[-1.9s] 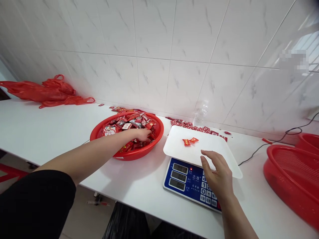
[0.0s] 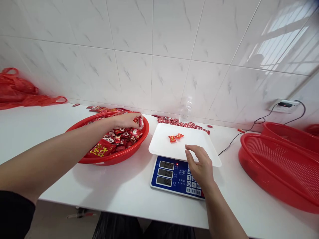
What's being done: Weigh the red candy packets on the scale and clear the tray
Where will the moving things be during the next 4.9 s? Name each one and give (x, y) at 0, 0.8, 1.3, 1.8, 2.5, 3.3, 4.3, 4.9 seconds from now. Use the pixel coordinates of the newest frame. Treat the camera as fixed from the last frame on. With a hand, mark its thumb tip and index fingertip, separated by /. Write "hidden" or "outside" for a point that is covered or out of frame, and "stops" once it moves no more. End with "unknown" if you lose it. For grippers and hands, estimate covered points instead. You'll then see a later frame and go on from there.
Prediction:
red candy packet with gold lettering: (172, 139) (172, 139) (172, 139) (172, 139) (172, 139) (200, 146) (202, 148) (200, 150)
dark red candy packet: hidden (182, 154) (182, 153) (180, 152) (186, 149) (211, 143) (210, 145) (207, 146)
red candy packet with white label: (139, 122) (169, 138) (170, 143) stops
red candy packet with white label: (141, 121) (170, 125) (171, 123) (167, 127) (169, 133) stops
left hand: (142, 130)/(143, 124) (171, 132)/(169, 125) (171, 129)/(169, 123) (166, 134)/(166, 128) (165, 128)/(166, 121) (174, 135)/(174, 129) (148, 124)/(148, 127) (121, 129)/(124, 124)
right hand: (188, 152)/(185, 147) (188, 151)/(185, 147) (181, 154)/(180, 148) (180, 155)/(177, 150) (186, 151)/(184, 144) (210, 145)/(210, 138) (209, 145)/(208, 140) (207, 146)/(208, 140)

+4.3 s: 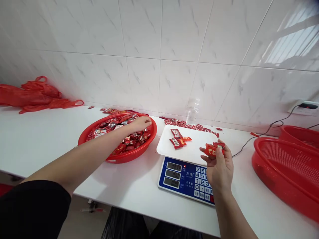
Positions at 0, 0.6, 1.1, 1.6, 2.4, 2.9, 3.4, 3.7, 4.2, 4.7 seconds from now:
gold and white candy packet: hidden hidden hidden (139, 125) (158, 132) (170, 137) stops
left hand: (155, 125)/(156, 127) (130, 129)/(133, 125) (134, 126)/(133, 128) (142, 121)/(140, 123) (183, 137)/(180, 128) (139, 139)/(141, 136) (138, 146)/(141, 144) (140, 146)/(138, 146) (141, 139)/(140, 139) (146, 133)/(148, 131)

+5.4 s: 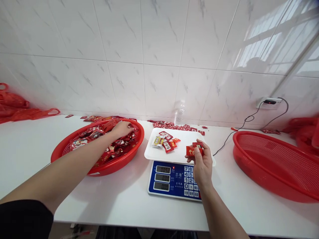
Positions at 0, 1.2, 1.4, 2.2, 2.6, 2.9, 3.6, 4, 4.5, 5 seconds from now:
red candy packet with gold lettering: (190, 151) (171, 172) (147, 208) (129, 192) (135, 168) (133, 168) (134, 168) (133, 170) (134, 167) (134, 167)
gold and white candy packet: (158, 141) (158, 141) (158, 141) (158, 141) (158, 141) (157, 139) (159, 137) (168, 124) (236, 128) hidden
dark red packet with white print: (131, 126) (147, 188) (144, 185) (135, 177) (140, 157) (137, 158) (139, 159) (138, 162) (139, 158) (140, 158)
left hand: (134, 129)/(132, 130) (148, 178)/(154, 176) (144, 177)/(155, 179) (136, 173)/(141, 175) (143, 148)/(144, 158) (140, 151)/(142, 160) (143, 152)/(145, 159) (141, 153)/(143, 163) (141, 151)/(144, 157) (141, 150)/(145, 157)
right hand: (197, 148)/(196, 142) (171, 180)/(169, 166) (140, 220)/(135, 190) (145, 200)/(141, 181) (158, 145)/(162, 132) (152, 144)/(156, 133) (156, 144)/(158, 132) (164, 129)/(169, 118) (230, 129)/(239, 119) (215, 135)/(218, 130)

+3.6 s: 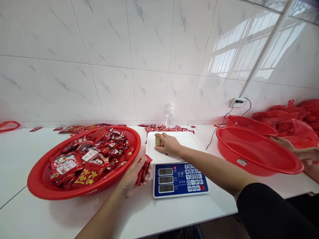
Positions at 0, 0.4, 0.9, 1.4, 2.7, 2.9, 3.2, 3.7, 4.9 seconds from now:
red candy packet with gold lettering: (140, 176) (139, 178) (139, 175) (140, 174) (166, 157) (169, 157) (168, 155) (169, 157) (171, 150)
gold and white candy packet: (159, 141) (166, 127) (223, 125) hidden hidden hidden hidden hidden hidden
dark red packet with white print: (147, 165) (148, 171) (153, 163) (154, 165) hidden hidden (173, 148) (175, 150) (174, 145)
left hand: (147, 158)/(149, 165) (146, 159)/(148, 169) (146, 156)/(148, 162) (146, 156)/(149, 162) (169, 139)/(168, 140) unknown
right hand: (155, 148)/(155, 136) (162, 132)/(165, 122) (217, 126)/(223, 117) (207, 133)/(208, 128) (170, 152)/(166, 142) (174, 151)/(170, 144) (175, 155)/(169, 152) (173, 155)/(170, 154) (175, 153)/(172, 151)

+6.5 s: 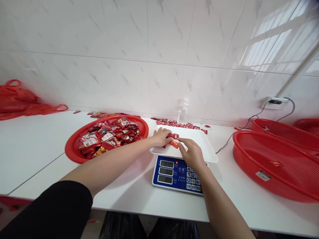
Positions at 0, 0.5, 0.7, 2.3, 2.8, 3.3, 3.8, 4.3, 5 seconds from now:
red and yellow candy packet: (167, 140) (159, 136) stops
bunch of red candy packets: hidden hidden hidden hidden (138, 127) (143, 117) (172, 131) (148, 125) (154, 129)
small red and white candy packet: hidden hidden hidden hidden hidden (145, 125) (177, 141) (175, 146) (176, 148)
left hand: (173, 138)/(172, 135) (131, 130)/(130, 130) (131, 141)/(131, 135) (141, 139)/(139, 138) (139, 132)/(140, 126) (148, 122)/(146, 121) (177, 135)/(175, 134) (154, 128)/(151, 123) (159, 134)/(156, 129)
right hand: (180, 144)/(177, 140) (180, 145)/(177, 141) (180, 145)/(177, 142) (179, 146)/(175, 143) (176, 147)/(175, 140) (178, 144)/(176, 138) (181, 142)/(180, 140) (176, 146)/(173, 146) (179, 144)/(179, 146)

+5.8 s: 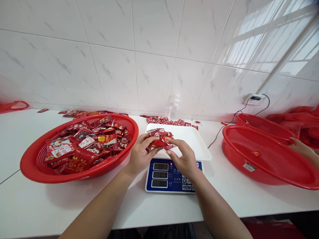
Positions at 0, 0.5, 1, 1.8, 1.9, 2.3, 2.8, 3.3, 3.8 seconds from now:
bunch of red candy packets: (159, 141) (164, 150) (147, 137) (154, 141) (155, 142) (154, 142) (162, 150) (153, 153) (133, 144)
narrow red candy packet: hidden (170, 142) (163, 147) (164, 146) (164, 146) (164, 146) hidden hidden hidden
left hand: (160, 147)/(159, 138) (164, 155)/(168, 150) (151, 139)/(147, 134) (160, 144)/(155, 137) (160, 145)/(156, 138) (159, 145)/(156, 137) (166, 156)/(165, 146) (155, 144)/(161, 138) (133, 138)/(138, 139)
right hand: (169, 150)/(168, 141) (178, 143)/(177, 138) (171, 147)/(167, 143) (176, 145)/(173, 142) (176, 145)/(173, 142) (178, 144)/(174, 142) (171, 151)/(169, 151) (165, 145)/(162, 143) (155, 146)/(157, 131)

